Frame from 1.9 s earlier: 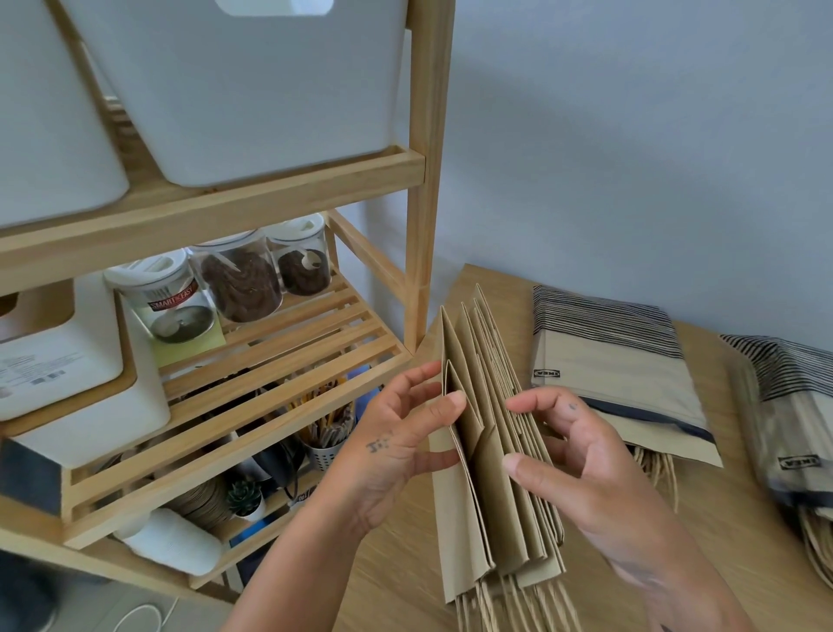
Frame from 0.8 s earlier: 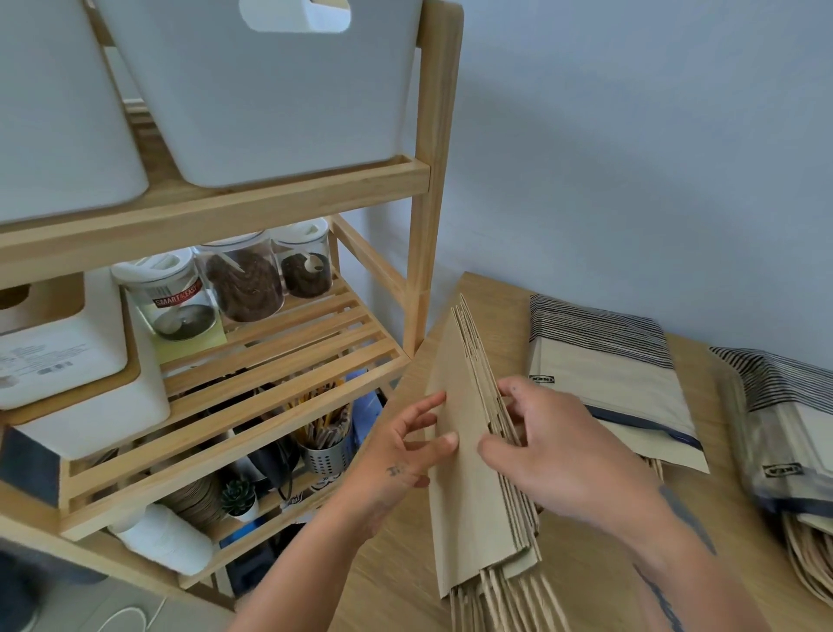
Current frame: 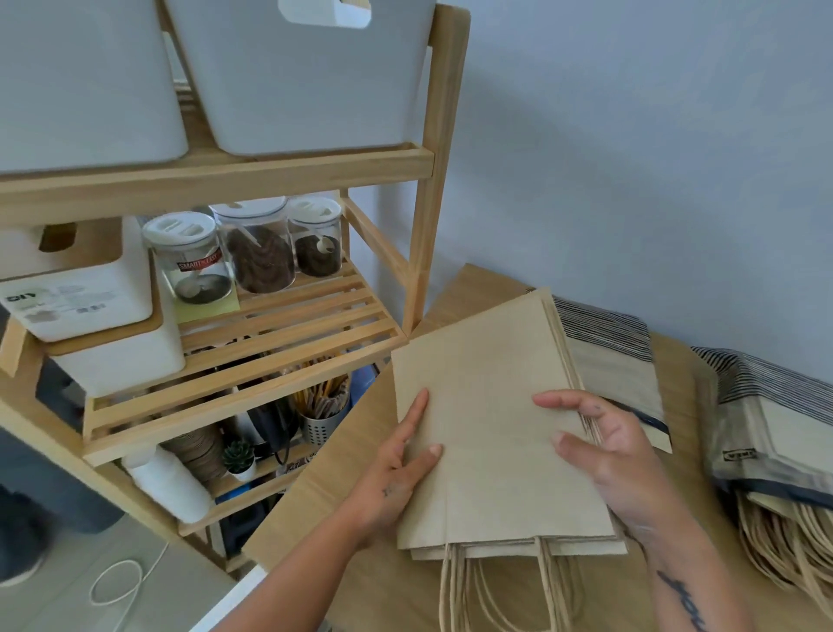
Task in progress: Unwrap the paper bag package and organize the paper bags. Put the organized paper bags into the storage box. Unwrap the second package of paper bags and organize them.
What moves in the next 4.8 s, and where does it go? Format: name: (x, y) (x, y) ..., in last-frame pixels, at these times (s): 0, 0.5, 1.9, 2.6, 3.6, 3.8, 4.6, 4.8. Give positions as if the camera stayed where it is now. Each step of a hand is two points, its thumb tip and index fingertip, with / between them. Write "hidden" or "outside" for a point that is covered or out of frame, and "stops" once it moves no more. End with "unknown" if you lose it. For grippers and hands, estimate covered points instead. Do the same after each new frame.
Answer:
stack of wide brown paper bags: (501, 430) (441, 356) outside (39, 45) (50, 64) (45, 57) hidden hidden
left hand: (451, 446)/(431, 386) (365, 374)/(336, 282) outside outside outside/(15, 46) outside outside (613, 122)/(601, 106)
right hand: (546, 438)/(527, 408) (497, 375)/(500, 336) outside (114, 46)/(85, 13) (111, 78)/(92, 50) (77, 38)/outside (604, 70)/(598, 46) (785, 187)/(776, 162)

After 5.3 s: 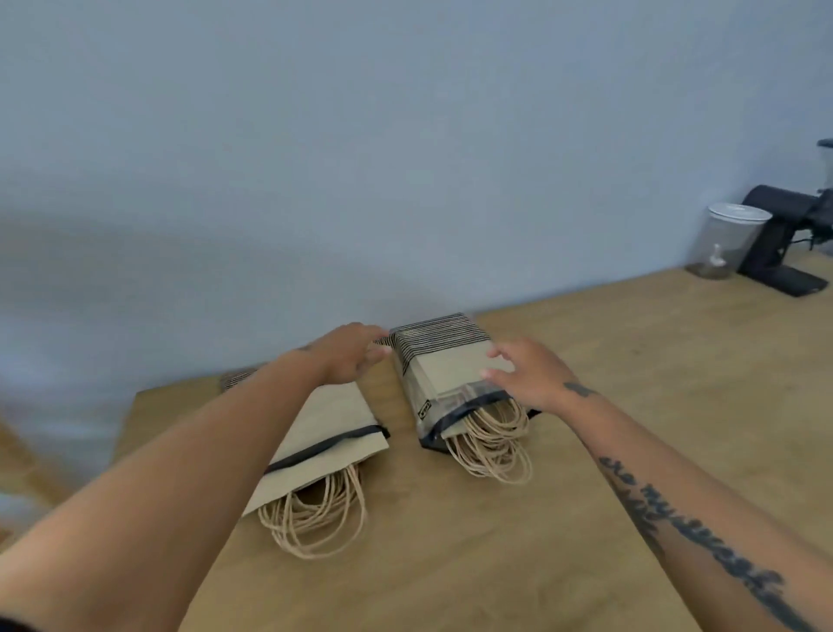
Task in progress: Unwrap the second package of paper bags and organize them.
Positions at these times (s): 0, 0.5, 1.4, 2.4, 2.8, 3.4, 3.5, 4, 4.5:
stack of narrow brown paper bags: hidden (489, 432) (521, 454) (517, 454) (515, 449) (513, 442) (513, 442) (507, 451) (516, 464)
crumpled striped plastic package of paper bags: (449, 371) (449, 371) (453, 409) (451, 411) (451, 410) (449, 403) stops
left hand: (386, 347)/(384, 333) (463, 367)/(461, 346) (498, 395)/(507, 371) (487, 397)/(495, 373) (489, 390)/(495, 368) (481, 393)/(487, 368) (482, 396)/(488, 369) (483, 400)/(490, 370) (487, 401)/(484, 381)
right hand: (479, 373)/(486, 358) (499, 406)/(513, 408) (521, 424)/(526, 421) (544, 422)/(541, 414) (548, 435)/(549, 425) (557, 423)/(565, 402) (538, 401)/(545, 381) (520, 429)/(533, 415) (528, 454)/(541, 432)

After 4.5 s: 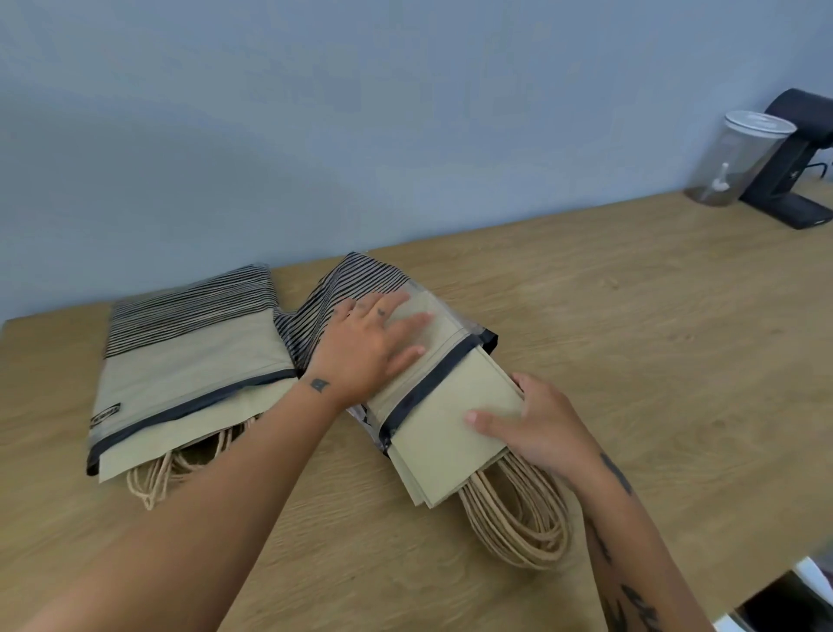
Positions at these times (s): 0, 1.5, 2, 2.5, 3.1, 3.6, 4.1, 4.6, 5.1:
stack of narrow brown paper bags: (449, 424) (465, 464) (475, 498) outside outside outside outside outside outside
left hand: (423, 345)/(426, 319) (429, 381)/(418, 325) (424, 417)/(423, 373) outside/(376, 515) outside/(287, 603) outside/(260, 581) outside/(268, 562) outside/(292, 529) outside/(277, 545)
right hand: (465, 412)/(486, 384) (488, 472)/(487, 398) (514, 530)/(510, 465) outside/(448, 594) outside/(334, 571) outside/(261, 623) outside/(288, 613) outside/(301, 611) outside/(298, 610)

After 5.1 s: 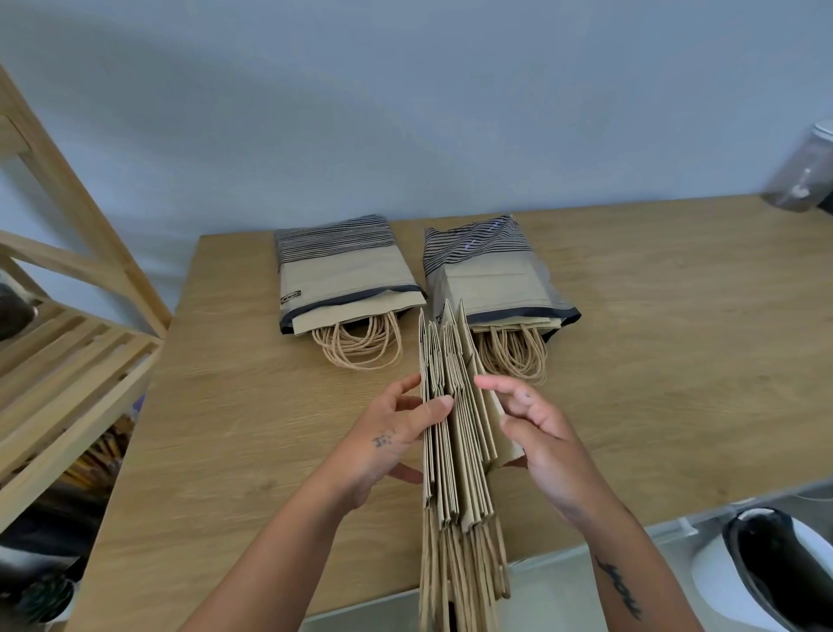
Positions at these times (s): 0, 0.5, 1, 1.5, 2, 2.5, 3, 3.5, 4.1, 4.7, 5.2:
stack of narrow brown paper bags: (459, 424) (462, 422) (462, 425) (461, 422) (465, 425) (466, 426) (470, 425) (466, 425) (473, 428) (465, 436) (280, 343)
left hand: (451, 397)/(432, 369) (449, 398)/(434, 370) (446, 397)/(429, 369) (450, 394)/(431, 368) (453, 397)/(431, 366) (452, 398)/(429, 365) (456, 396)/(436, 368) (446, 395)/(435, 370) (461, 457)/(453, 391) (469, 457)/(421, 369) (313, 371)/(219, 281)
right hand: (496, 416)/(466, 381) (473, 415)/(474, 384) (487, 405)/(461, 376) (462, 423)/(462, 387) (466, 424)/(463, 392) (449, 439)/(466, 395) (451, 448)/(468, 397) (453, 451)/(461, 393) (477, 431)/(455, 389) (510, 476)/(501, 420) (316, 350)/(299, 287)

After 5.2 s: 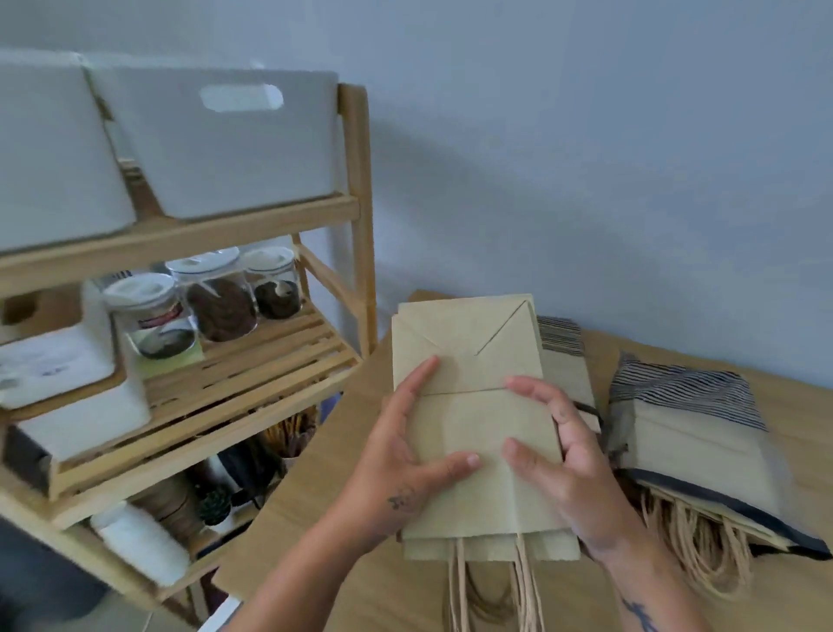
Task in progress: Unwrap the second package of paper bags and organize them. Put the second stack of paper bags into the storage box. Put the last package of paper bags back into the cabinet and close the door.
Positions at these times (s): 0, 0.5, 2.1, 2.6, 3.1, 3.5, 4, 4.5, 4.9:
stack of narrow brown paper bags: (476, 427) (323, 156) (204, 103) (210, 116) (216, 128) (202, 106) hidden hidden hidden
wide striped plastic package of paper bags: (568, 371) (568, 371) (568, 371) (568, 371) (568, 371) (568, 371) (568, 371) (568, 371) (520, 358)
left hand: (491, 462)/(446, 354) (349, 220)/(274, 99) (181, 128)/(211, 117) unknown
right hand: (500, 445)/(505, 384) (381, 189)/(352, 137) (250, 135)/(208, 94) unknown

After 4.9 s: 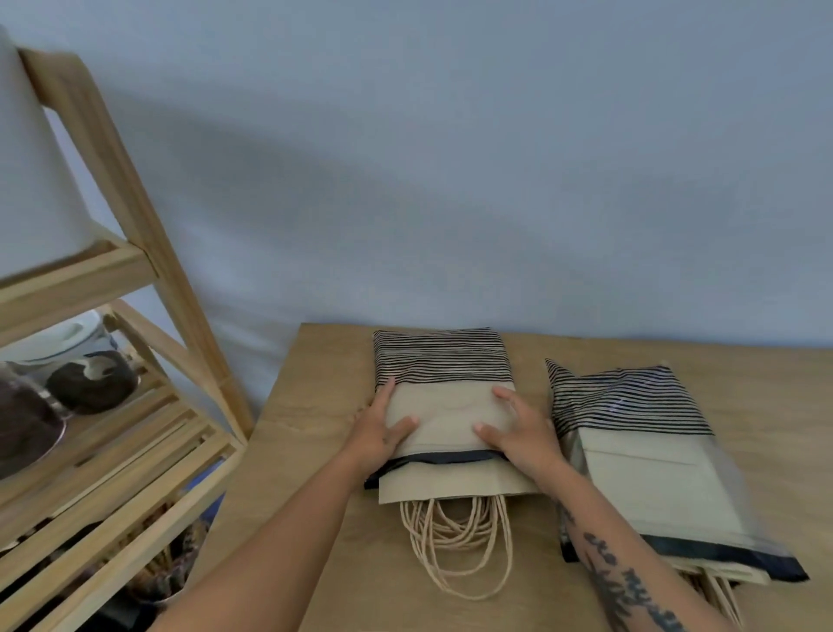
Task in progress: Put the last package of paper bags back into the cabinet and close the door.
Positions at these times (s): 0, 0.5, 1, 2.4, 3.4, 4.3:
wide striped plastic package of paper bags: (445, 412) (474, 394) (673, 455) outside hidden outside
crumpled striped plastic package of paper bags: (651, 472) (651, 472) (651, 472) hidden hidden outside
left hand: (425, 415)/(395, 377) (437, 398)/(411, 345) (638, 471)/(568, 380) outside unknown
right hand: (471, 422)/(488, 388) (514, 421)/(527, 372) (725, 465)/(724, 427) outside unknown

